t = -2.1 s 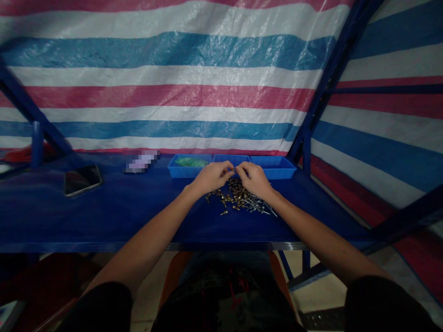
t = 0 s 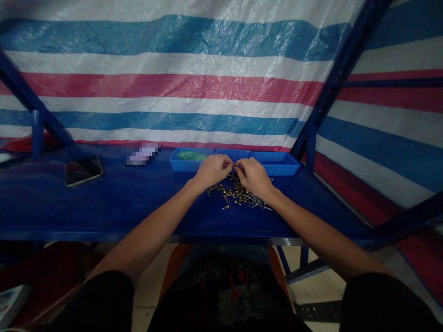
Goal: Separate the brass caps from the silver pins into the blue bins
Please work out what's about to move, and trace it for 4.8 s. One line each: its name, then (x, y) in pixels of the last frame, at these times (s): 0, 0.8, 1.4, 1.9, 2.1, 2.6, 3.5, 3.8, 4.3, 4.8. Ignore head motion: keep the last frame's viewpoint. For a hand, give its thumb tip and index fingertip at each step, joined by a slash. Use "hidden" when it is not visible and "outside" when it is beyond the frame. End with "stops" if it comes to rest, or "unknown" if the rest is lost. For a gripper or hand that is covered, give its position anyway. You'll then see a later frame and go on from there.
small brass cap: (233, 166) (236, 166) (235, 164) (239, 161) (239, 161) (244, 147) hidden hidden hidden hidden
left hand: (231, 165)/(233, 167) (233, 165)/(238, 165) (232, 163)/(235, 165) (236, 162)/(237, 164) (236, 163)/(238, 162) (240, 175)/(240, 177) (232, 159)/(232, 160) (236, 166)/(236, 159) (237, 162)/(237, 157) (238, 158)/(238, 164)
right hand: (236, 169)/(234, 169) (236, 168)/(238, 174) (238, 170)/(234, 167) (240, 163)/(238, 166) (240, 164)/(238, 166) (247, 150)/(247, 149) (239, 166)/(235, 160) (237, 167)/(235, 164) (241, 162)/(240, 165) (242, 162)/(241, 161)

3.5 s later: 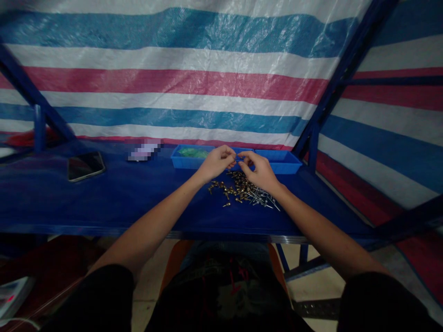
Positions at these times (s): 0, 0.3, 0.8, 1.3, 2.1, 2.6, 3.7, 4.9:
left hand: (234, 157)/(234, 157) (238, 163)/(238, 157) (239, 159)/(239, 155) (239, 156)/(239, 161) (239, 162)/(242, 166) (240, 164)/(244, 164) (236, 177)/(235, 177) (241, 165)/(236, 169)
right hand: (241, 164)/(237, 157) (239, 165)/(237, 162) (242, 159)/(241, 162) (244, 160)/(243, 158) (244, 165)/(243, 163) (244, 165)/(242, 164) (244, 166)/(240, 163) (244, 169)/(241, 174)

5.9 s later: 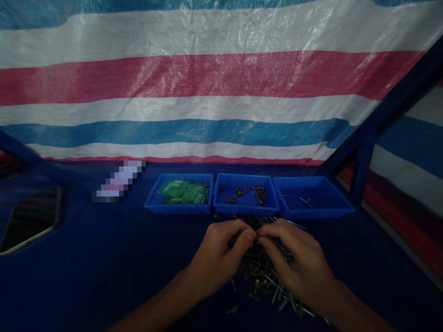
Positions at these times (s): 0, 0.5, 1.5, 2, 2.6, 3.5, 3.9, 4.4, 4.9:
left hand: (252, 229)/(254, 246) (236, 230)/(243, 223) (255, 240)/(253, 240) (251, 236)/(258, 239) (250, 237)/(256, 232) (255, 249)/(257, 247) (257, 244)/(258, 241) (252, 236)/(263, 234) (253, 236)/(263, 232)
right hand: (263, 237)/(260, 243) (271, 212)/(269, 200) (259, 235)/(255, 242) (259, 232)/(255, 241) (258, 233)/(255, 244) (259, 237)/(258, 253) (260, 237)/(261, 255) (260, 241)/(256, 250) (258, 242)/(256, 249)

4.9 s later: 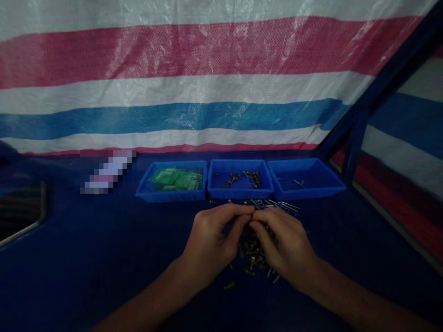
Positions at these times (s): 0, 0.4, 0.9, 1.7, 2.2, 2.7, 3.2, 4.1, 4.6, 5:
left hand: (247, 216)/(257, 212) (251, 216)/(258, 213) (252, 219)/(255, 210) (251, 215)/(253, 220) (240, 223)/(248, 220) (244, 214)/(246, 210) (243, 205)/(244, 196) (243, 206)/(246, 202) (242, 204)/(244, 199) (245, 207)/(249, 197)
right hand: (252, 222)/(250, 228) (255, 221)/(249, 214) (259, 214)/(254, 215) (258, 220)/(251, 222) (264, 199)/(259, 191) (253, 206)/(248, 201) (253, 203)/(250, 208) (254, 202)/(252, 209) (250, 208)/(248, 202) (253, 203)/(250, 210)

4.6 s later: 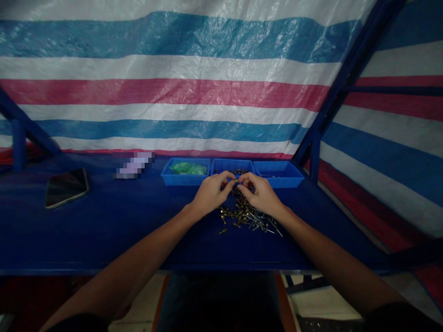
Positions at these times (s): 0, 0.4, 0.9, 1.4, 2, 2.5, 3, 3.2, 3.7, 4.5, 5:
small brass cap: (237, 182) (237, 181) (238, 181) (249, 163) hidden hidden hidden hidden hidden hidden hidden
left hand: (234, 183)/(236, 182) (236, 185)/(239, 180) (237, 184)/(237, 183) (230, 194)/(235, 193) (227, 196)/(234, 194) (235, 182)/(234, 185) (237, 182)/(238, 187) (238, 182)/(237, 187) (233, 181)/(236, 186) (234, 180)/(236, 181) (235, 186)/(239, 182)
right hand: (239, 186)/(238, 183) (241, 182)/(239, 188) (241, 183)/(239, 184) (255, 165)/(252, 167) (248, 174)/(247, 168) (239, 183)/(236, 180) (234, 186)/(239, 191) (234, 186)/(238, 192) (236, 185)/(236, 189) (237, 185)/(236, 184) (239, 181)/(240, 190)

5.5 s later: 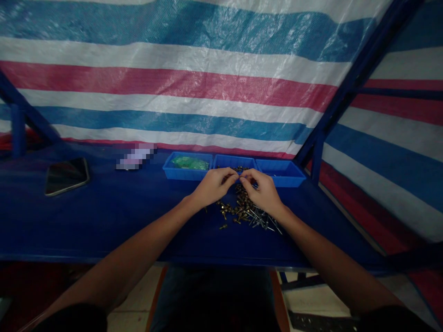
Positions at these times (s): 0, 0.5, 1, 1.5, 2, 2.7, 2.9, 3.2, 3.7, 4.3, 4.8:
small brass cap: hidden hidden hidden hidden hidden hidden (227, 193) (233, 188) (237, 177) stops
left hand: (237, 177)/(239, 181) (236, 177)/(238, 175) (229, 189)/(231, 189) (213, 198)/(218, 199) (214, 197)/(218, 199) (223, 201)/(226, 201) (223, 196)/(228, 198) (231, 190)/(233, 191) (233, 184)/(238, 180) (234, 183)/(238, 178) (233, 183)/(234, 180)
right hand: (242, 179)/(240, 180) (242, 178)/(240, 179) (245, 176)/(243, 178) (254, 170)/(253, 173) (255, 170)/(253, 173) (250, 171)/(248, 173) (249, 172)/(246, 174) (248, 172)/(247, 169) (242, 180)/(238, 174) (239, 183)/(237, 183) (240, 181)/(237, 181)

